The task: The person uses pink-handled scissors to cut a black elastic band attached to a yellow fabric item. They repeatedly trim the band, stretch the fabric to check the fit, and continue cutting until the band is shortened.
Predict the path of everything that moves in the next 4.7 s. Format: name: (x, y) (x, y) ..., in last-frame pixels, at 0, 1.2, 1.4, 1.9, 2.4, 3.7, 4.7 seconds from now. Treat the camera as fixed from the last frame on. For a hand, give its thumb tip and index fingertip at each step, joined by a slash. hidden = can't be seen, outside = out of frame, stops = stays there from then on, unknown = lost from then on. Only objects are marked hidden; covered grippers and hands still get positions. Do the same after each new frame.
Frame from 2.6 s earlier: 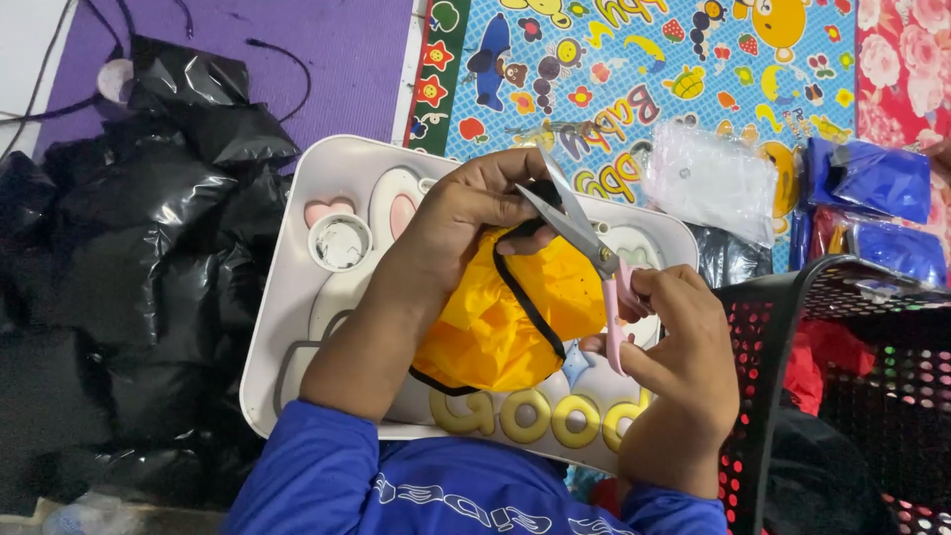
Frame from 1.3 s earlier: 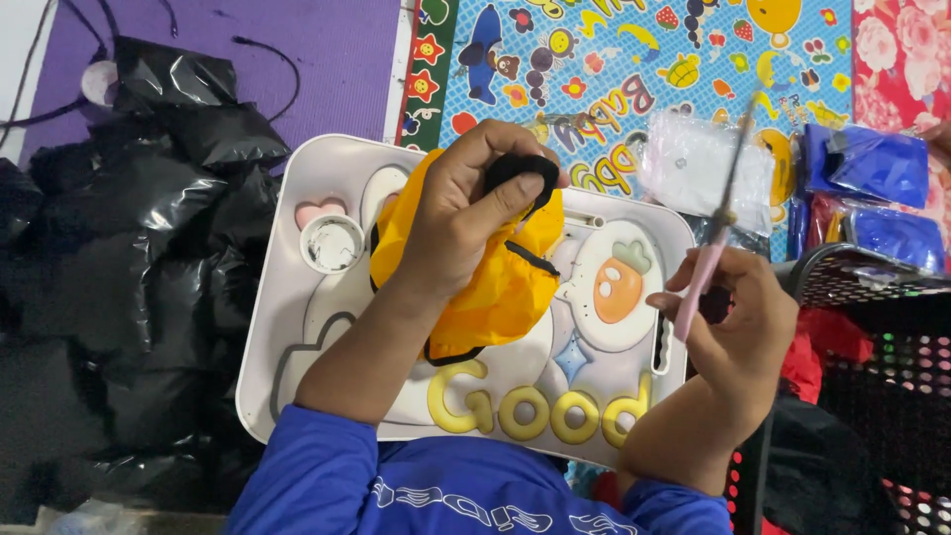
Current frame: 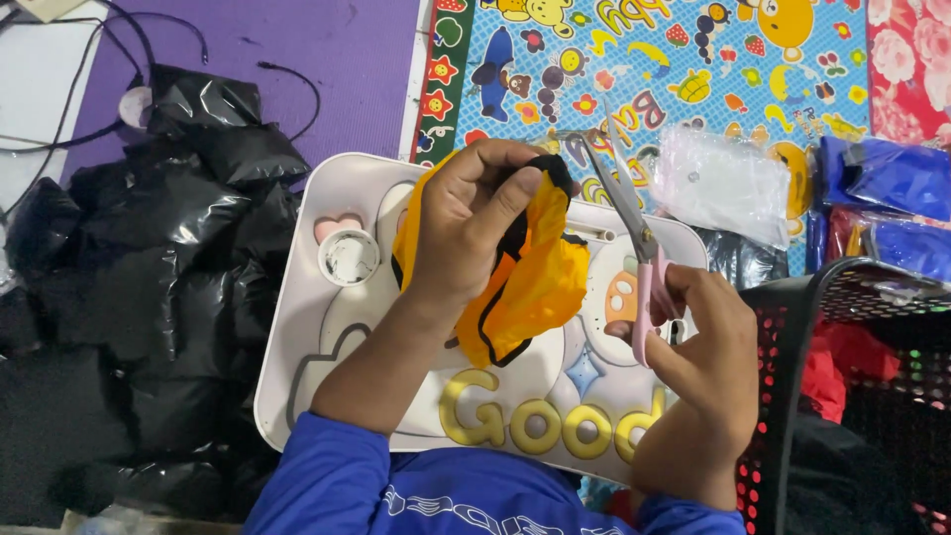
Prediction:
pink-handled scissors: (645, 248) (622, 256) (619, 257) (616, 256) (638, 261) (607, 256) (611, 254)
left hand: (535, 174)/(538, 164) (545, 199)/(526, 174) (546, 196)/(529, 180) (550, 199)/(529, 185) (551, 201)/(534, 184) (543, 196)/(530, 183) (529, 185)/(514, 171)
right hand: (611, 317)/(651, 280) (599, 336)/(644, 285) (625, 323)/(631, 291) (604, 305)/(634, 294) (606, 332)/(646, 294) (589, 326)/(623, 292) (592, 320)/(626, 290)

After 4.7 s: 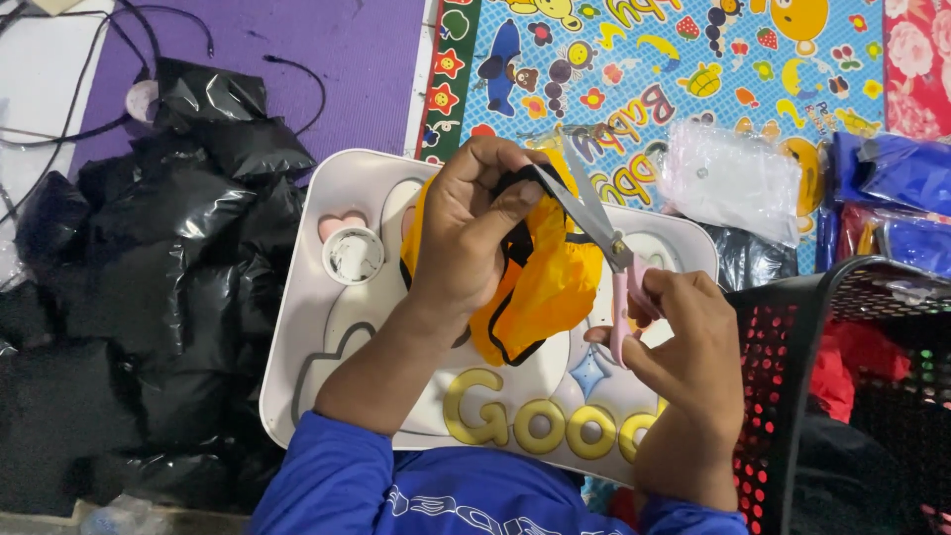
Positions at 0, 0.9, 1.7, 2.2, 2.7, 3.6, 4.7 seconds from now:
pink-handled scissors: (618, 254) (623, 265) (605, 256) (630, 258) (604, 255) (664, 229) (615, 252)
yellow fabric cover with black elastic trim: (523, 267) (490, 237) (487, 233) (482, 229) (484, 226) (525, 262) (526, 267)
left hand: (535, 183)/(520, 169) (540, 193)/(562, 205) (532, 189)/(561, 205) (539, 188)/(565, 208) (542, 194)/(572, 214) (543, 179)/(529, 159) (550, 197)/(546, 169)
right hand: (598, 321)/(633, 291) (604, 340)/(633, 297) (589, 317)/(621, 298) (590, 334)/(632, 296) (587, 319)/(616, 293) (613, 312)/(649, 276) (595, 324)/(632, 285)

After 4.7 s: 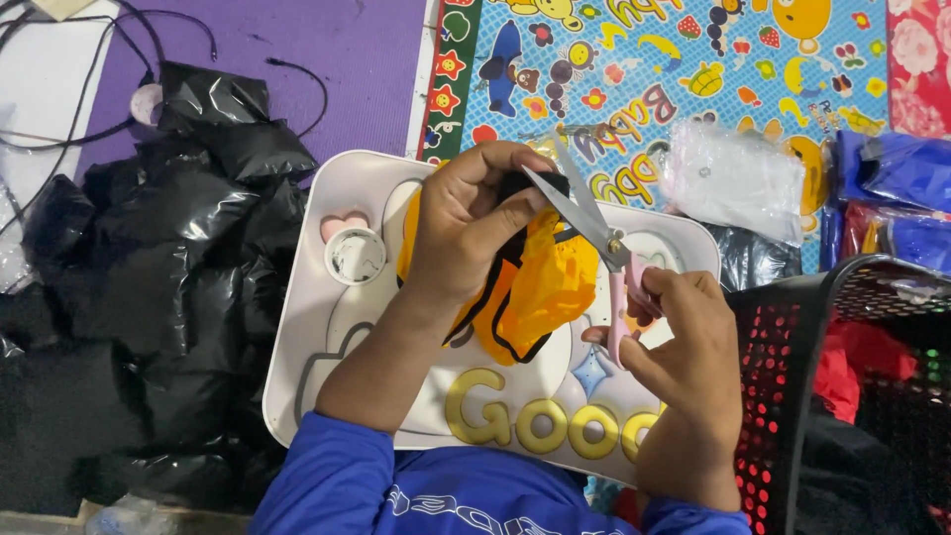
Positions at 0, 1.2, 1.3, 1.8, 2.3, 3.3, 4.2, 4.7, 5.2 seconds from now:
pink-handled scissors: (614, 253) (651, 254) (631, 258) (616, 260) (621, 259) (618, 260) (658, 239) (656, 243) (612, 258)
yellow fabric cover with black elastic trim: (523, 267) (506, 270) (507, 270) (508, 271) (507, 275) (510, 278) (508, 274) (512, 272) (531, 288)
left hand: (546, 198)/(542, 170) (538, 206)/(535, 183) (538, 207)/(532, 184) (538, 215)/(538, 189) (537, 220)/(534, 195) (543, 220)/(540, 197) (547, 192)/(546, 167) (539, 178)/(529, 157) (535, 180)/(527, 163)
right hand: (594, 324)/(630, 286) (611, 333)/(652, 288) (604, 330)/(642, 292) (621, 323)/(629, 295) (610, 310)/(641, 299) (614, 313)/(637, 302) (616, 315)/(655, 277) (613, 325)/(647, 280) (601, 333)/(625, 291)

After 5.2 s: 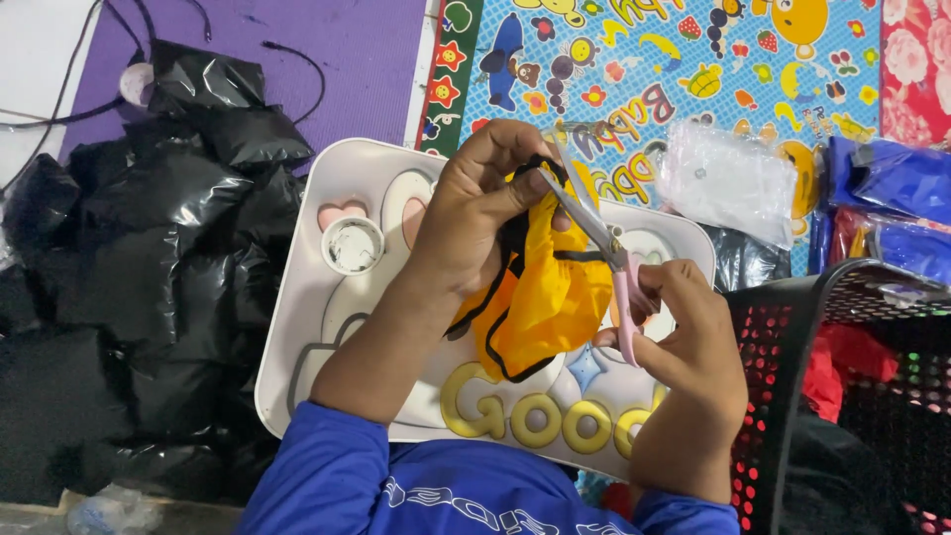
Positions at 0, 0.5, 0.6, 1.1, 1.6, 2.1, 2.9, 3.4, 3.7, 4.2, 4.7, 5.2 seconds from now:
pink-handled scissors: (615, 254) (615, 251) (619, 247) (613, 257) (639, 253) (618, 261) (608, 255) (599, 254) (595, 254) (601, 253) (691, 219) (622, 313)
yellow fabric cover with black elastic trim: (538, 282) (542, 290) (545, 290) (540, 297) (531, 281) (508, 274) (506, 273) (507, 277) (513, 277) (514, 277) (520, 267) (539, 263)
left hand: (545, 172)/(537, 155) (550, 181)/(542, 165) (549, 180)/(541, 164) (544, 181)/(546, 162) (550, 189)/(545, 171) (552, 190)/(541, 176) (547, 185)/(533, 174) (543, 185)/(527, 175) (539, 184)/(520, 173) (541, 183)/(520, 173) (549, 196)/(541, 163) (572, 202)/(573, 171)
right hand: (602, 329)/(627, 288) (603, 314)/(621, 287) (604, 309)/(626, 283) (599, 325)/(621, 289) (605, 342)/(639, 294) (605, 338)/(628, 302) (592, 320)/(619, 296) (576, 317)/(608, 294) (571, 318)/(601, 292) (581, 309)/(612, 300) (659, 302)/(677, 281) (628, 352)/(643, 344)

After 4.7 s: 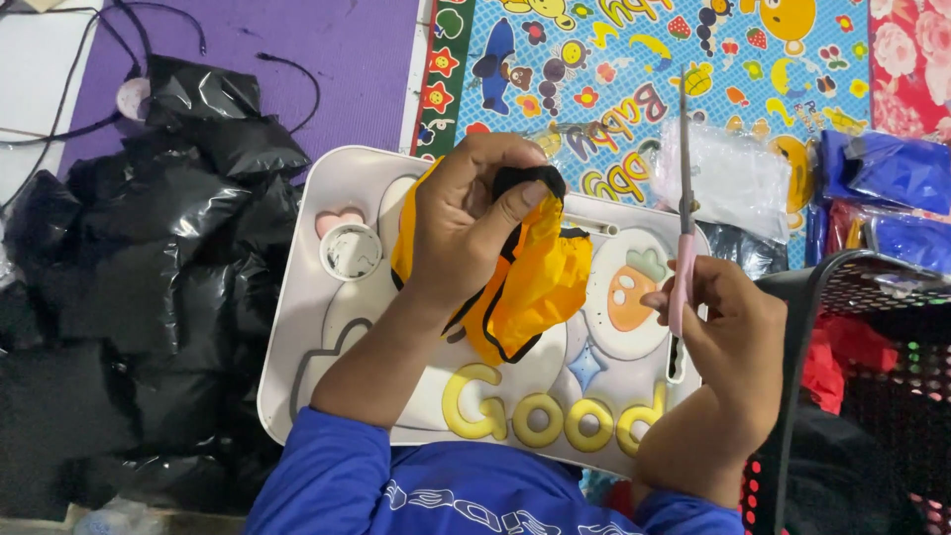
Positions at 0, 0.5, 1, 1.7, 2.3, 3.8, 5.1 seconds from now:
pink-handled scissors: (687, 215) (623, 311) (621, 313) (633, 337) stops
yellow fabric cover with black elastic trim: (514, 267) (533, 263) (544, 265) (555, 249) (603, 235) (589, 249) (602, 264)
left hand: (541, 196)/(532, 164) (564, 202)/(563, 171) (586, 226)/(591, 212) (587, 249)/(607, 219) (595, 224)/(639, 189) (627, 232)/(621, 213) (630, 245)/(628, 225)
right hand: (658, 299)/(675, 277) (630, 350)/(645, 342) (628, 348)/(638, 355) (609, 273)/(651, 243) (667, 216)/(698, 219) (646, 227)/(659, 223) (655, 231)/(708, 223)

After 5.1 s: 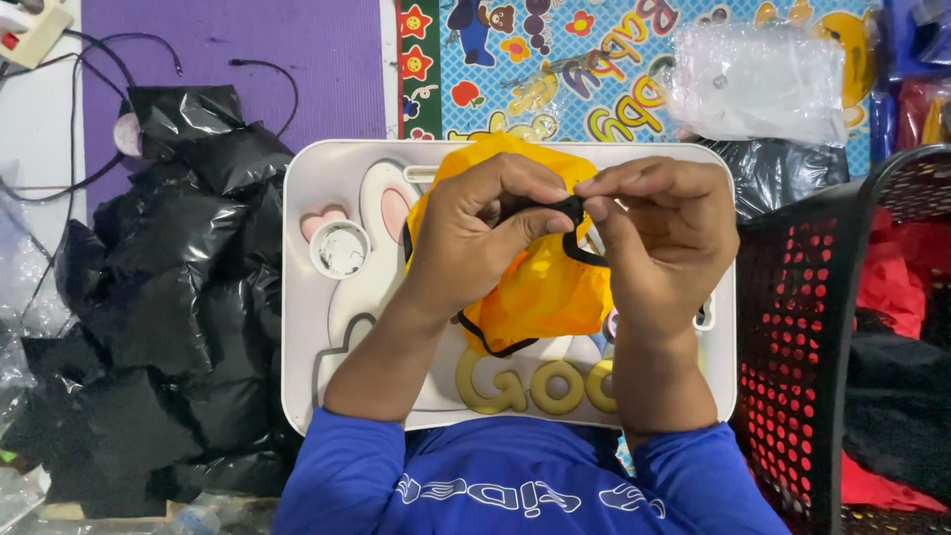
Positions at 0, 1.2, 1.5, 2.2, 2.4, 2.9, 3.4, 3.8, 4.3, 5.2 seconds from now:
pink-handled scissors: (611, 322) (620, 309) (633, 287) (682, 293) (654, 270) (642, 269) (649, 267) (672, 248) (586, 267) (620, 257)
yellow fabric cover with black elastic trim: (530, 256) (501, 302) (499, 310) (525, 332) (531, 329) (530, 331) (532, 330) (502, 319) (467, 308) (475, 309)
left hand: (563, 228)/(552, 207) (528, 194)/(518, 184) (517, 196)/(507, 186) (527, 192)/(519, 194) (525, 193)/(520, 199) (538, 202)/(533, 202) (542, 202)/(532, 206) (508, 194)/(500, 190) (507, 199)/(497, 188) (529, 208)/(526, 197)
right hand: (592, 205)/(648, 189) (605, 327)/(632, 321) (628, 329)/(648, 319) (617, 370)/(666, 313) (629, 324)/(666, 299) (654, 310)/(659, 293) (677, 307)/(664, 292) (618, 350)/(653, 280) (554, 357)/(592, 292) (577, 348)/(610, 284)

